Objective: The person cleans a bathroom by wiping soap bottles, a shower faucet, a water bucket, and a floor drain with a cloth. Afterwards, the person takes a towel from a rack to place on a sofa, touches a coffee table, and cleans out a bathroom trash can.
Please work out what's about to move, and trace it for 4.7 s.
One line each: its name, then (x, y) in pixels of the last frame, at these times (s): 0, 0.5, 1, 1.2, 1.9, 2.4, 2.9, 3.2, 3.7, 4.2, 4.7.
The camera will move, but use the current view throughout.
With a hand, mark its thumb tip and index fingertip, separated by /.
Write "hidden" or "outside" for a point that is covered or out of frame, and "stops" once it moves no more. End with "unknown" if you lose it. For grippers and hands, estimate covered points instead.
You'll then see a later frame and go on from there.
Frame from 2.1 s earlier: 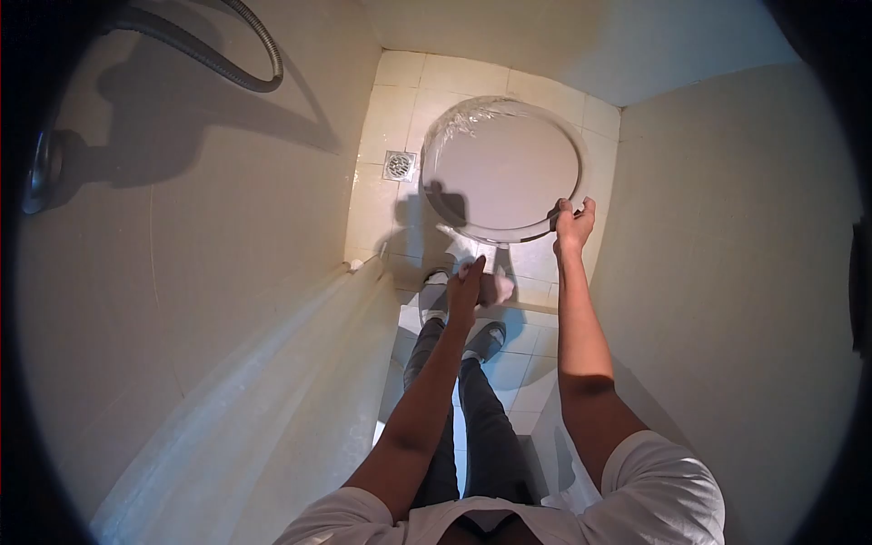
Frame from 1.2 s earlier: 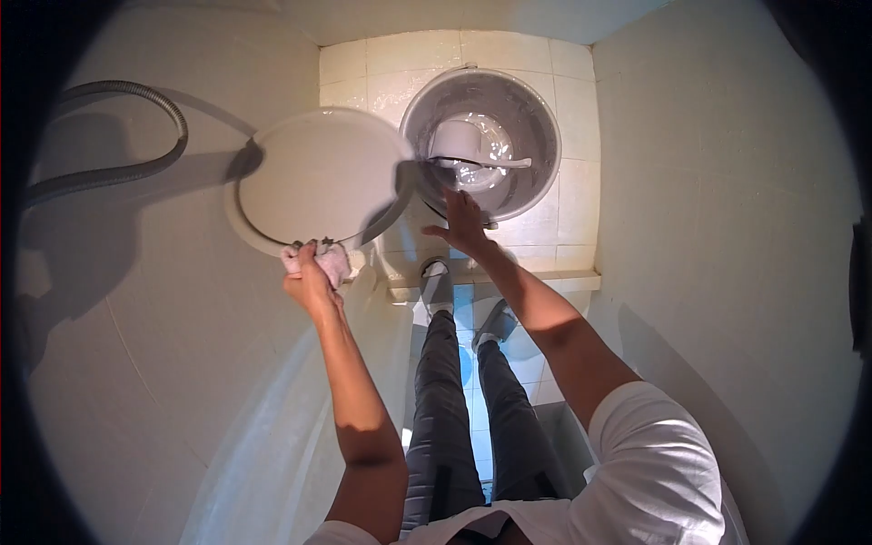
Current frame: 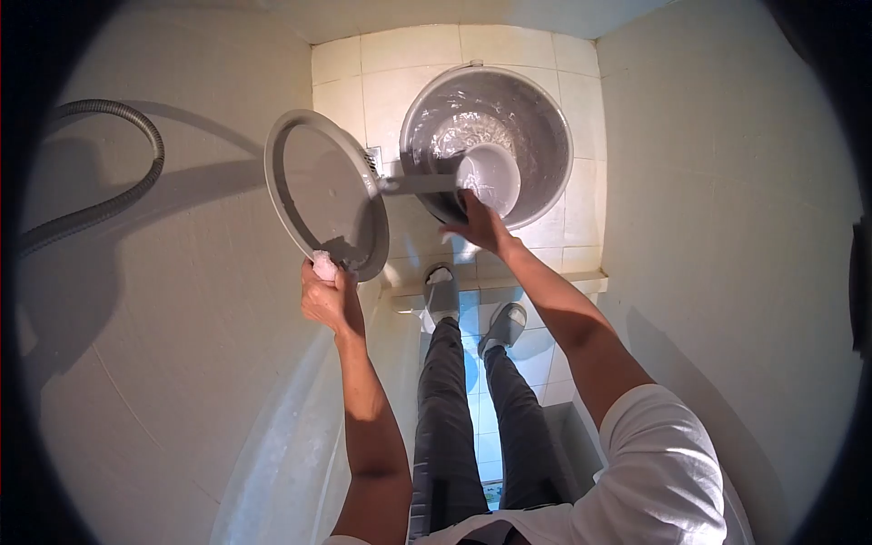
round gray bucket lid: (327, 195) (343, 200) (322, 207) (310, 211) (310, 216) (313, 217) (315, 219) (315, 221) (316, 222) (308, 200) (307, 197)
gray plastic bucket: (486, 149) (514, 155) (552, 216) (549, 207) (574, 157) (585, 143) (595, 160) (569, 158) (500, 133) (479, 132) (512, 151)
gray water dipper: (482, 180) (525, 159) (557, 173) (540, 171) (496, 166) (508, 183) (538, 183) (546, 160) (516, 135) (513, 149) (488, 169)
small pink cleaning cloth: (324, 267) (324, 268) (323, 267) (320, 269) (323, 276) (324, 276) (323, 275) (324, 275) (321, 276) (308, 274) (311, 280)
left hand: (337, 262)/(311, 256) (336, 265)/(312, 257) (331, 272)/(304, 263) (326, 274)/(301, 264) (326, 281)/(301, 268) (327, 277)/(303, 270) (327, 276)/(305, 270) (329, 280)/(306, 271) (328, 279)/(305, 270) (316, 262)/(297, 262) (305, 260)/(300, 261)
right hand: (455, 212)/(462, 193) (536, 196)/(533, 179) (588, 199)/(585, 188) (586, 194)/(581, 183) (517, 146)/(515, 145) (517, 157)/(512, 157) (558, 168)/(554, 170) (559, 164)/(561, 165) (544, 146)/(538, 145) (536, 169)/(527, 170) (510, 177)/(507, 175)

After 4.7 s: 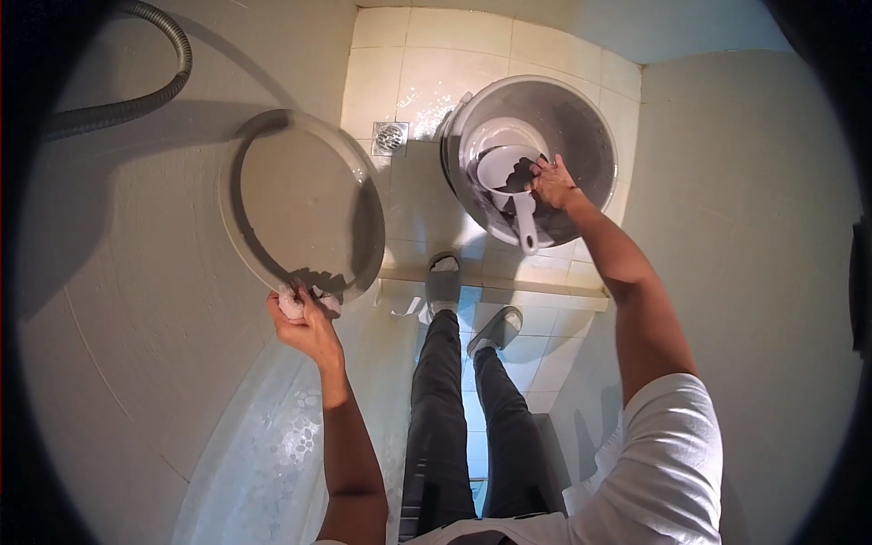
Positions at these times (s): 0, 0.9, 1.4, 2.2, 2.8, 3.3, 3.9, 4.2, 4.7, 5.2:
round gray bucket lid: (302, 208) (526, 180) (537, 164) (534, 159) (518, 146) (519, 145) (513, 141) (490, 88) (416, 34) (404, 61)
gray plastic bucket: (531, 163) (531, 163) (531, 163) (532, 168) (516, 155) (517, 154) (511, 150) (486, 99) (416, 68) (407, 86)
small pink cleaning cloth: (302, 302) (460, 255) (471, 215) (533, 162) (555, 100) (593, 148) (469, 194) (608, 212) (572, 346) (565, 357)
left hand: (297, 281)/(292, 280) (463, 222)/(461, 222) (488, 200)/(460, 208) (494, 216)/(481, 223) (498, 208)/(492, 221) (496, 213)/(489, 227) (508, 213)/(510, 221) (491, 153)/(494, 157) (442, 72)/(447, 73) (414, 104)/(416, 109)
right hand: (534, 192)/(531, 188) (582, 234)/(604, 222) (580, 218)/(608, 210) (518, 183)/(521, 151) (565, 109)/(557, 92) (586, 155)/(603, 143) (478, 191)/(458, 187) (615, 226)/(613, 207) (579, 352)/(580, 337) (573, 352)/(575, 343)

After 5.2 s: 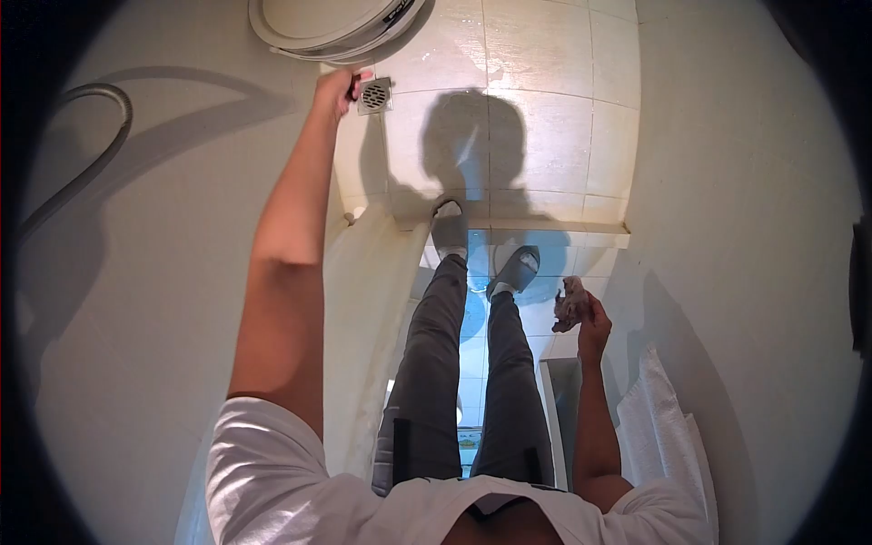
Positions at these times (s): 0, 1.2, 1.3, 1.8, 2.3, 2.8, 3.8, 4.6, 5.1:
small pink cleaning cloth: (571, 304) (449, 282) (453, 294) (426, 313) (432, 305) (424, 299) (430, 296) (457, 278) (473, 279)
left hand: (359, 59)/(364, 64) (456, 290)/(445, 282) (452, 297)/(443, 293) (419, 318)/(417, 313) (423, 314)/(418, 304) (415, 309)/(408, 299) (423, 309)/(415, 296) (454, 293)/(441, 275) (487, 290)/(470, 283)
right hand: (580, 299)/(583, 287) (451, 221)/(438, 215) (408, 205)/(397, 195) (359, 198)/(341, 183) (371, 176)/(359, 161) (367, 167)/(350, 151) (372, 121)/(369, 102) (422, 158)/(420, 157) (480, 234)/(484, 220)

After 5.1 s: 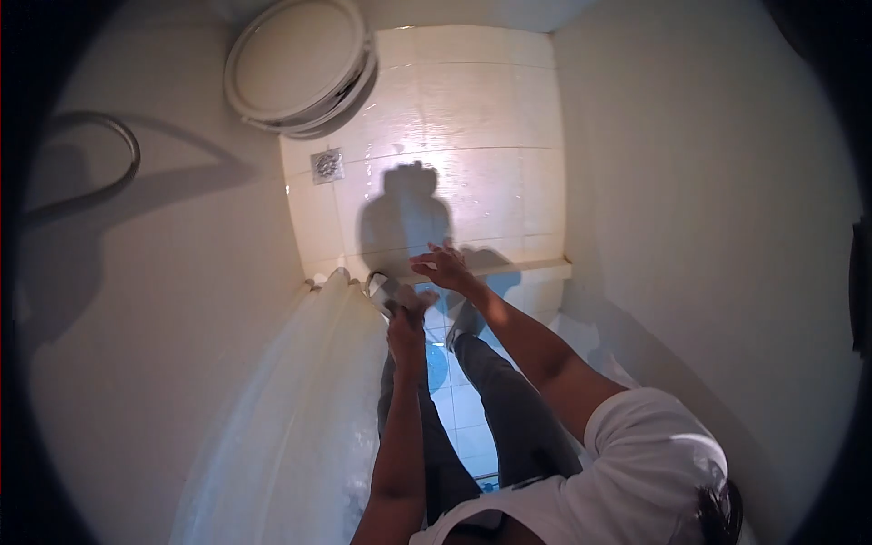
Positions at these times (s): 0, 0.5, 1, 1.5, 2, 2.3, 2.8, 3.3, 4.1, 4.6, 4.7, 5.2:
small pink cleaning cloth: (414, 301) (633, 358) (757, 491) outside outside outside hidden hidden hidden outside outside outside
white bath towel: (599, 354) (599, 354) (599, 354) (599, 354) outside outside (687, 516) (674, 515) outside outside outside outside
left hand: (428, 308)/(413, 306) (619, 382)/(592, 374) (736, 508)/(748, 494) (755, 528)/(772, 500) unknown
right hand: (418, 264)/(421, 254) (670, 341)/(670, 333) (771, 486)/(773, 467) outside outside outside (613, 540)/(609, 532) (556, 540)/(562, 527) outside outside outside outside

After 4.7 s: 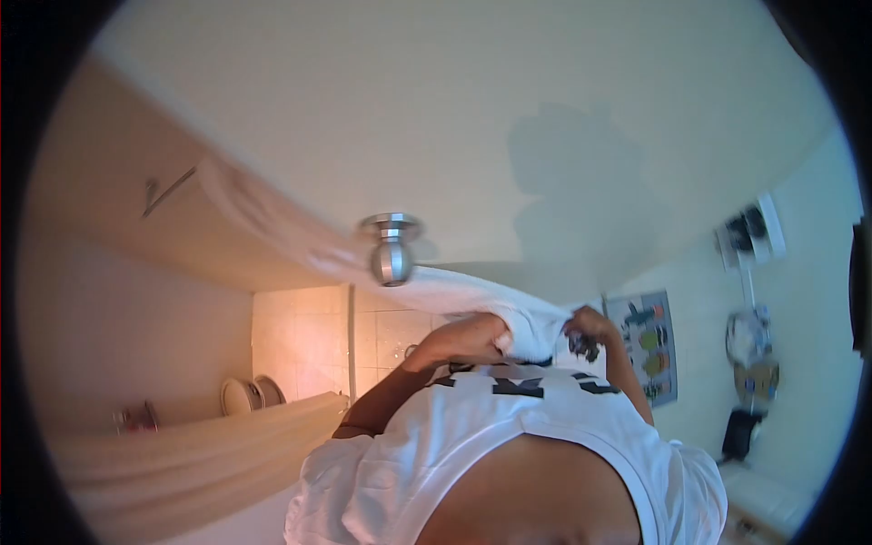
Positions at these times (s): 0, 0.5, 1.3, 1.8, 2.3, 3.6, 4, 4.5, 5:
small pink cleaning cloth: (582, 343) (693, 343) (817, 322) (813, 313) (803, 269) hidden hidden hidden hidden
white bath towel: (436, 286) (622, 316) (757, 312) (756, 290) (742, 257) (578, 13) outside outside outside
left hand: (515, 362)/(526, 337) (624, 318)/(624, 302) (785, 254)/(783, 252) (781, 219)/(777, 219) (773, 210)/(770, 207) outside outside outside outside
right hand: (565, 329)/(564, 328) (712, 315)/(708, 304) (834, 312)/(834, 306) (826, 305)/(826, 300) (814, 253)/(812, 248) (713, 160)/(715, 164) (689, 96)/(689, 98) (653, 71)/(654, 74) (625, 35)/(625, 40)

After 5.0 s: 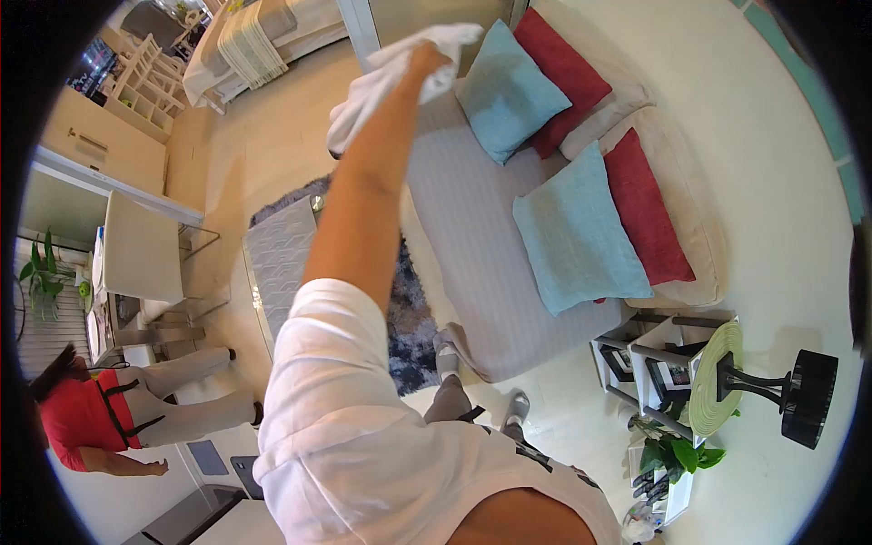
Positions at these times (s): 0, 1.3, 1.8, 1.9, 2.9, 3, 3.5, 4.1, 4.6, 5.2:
white bath towel: (381, 84) (419, 131) (419, 131) (419, 131) (419, 131) (419, 131) (419, 131) (419, 131) (419, 131) hidden
white flowers in white pot: outside outside outside outside (273, 286) (274, 287) (274, 287) (274, 287) (274, 287) hidden
left hand: (442, 58)/(428, 47) outside outside outside (483, 544)/(478, 544) (478, 542)/(474, 541) (468, 536)/(464, 535) (477, 536)/(474, 535) outside outside
right hand: (571, 464)/(567, 467) outside outside outside (277, 298)/(285, 275) (278, 297)/(288, 272) (322, 364)/(303, 348) unknown

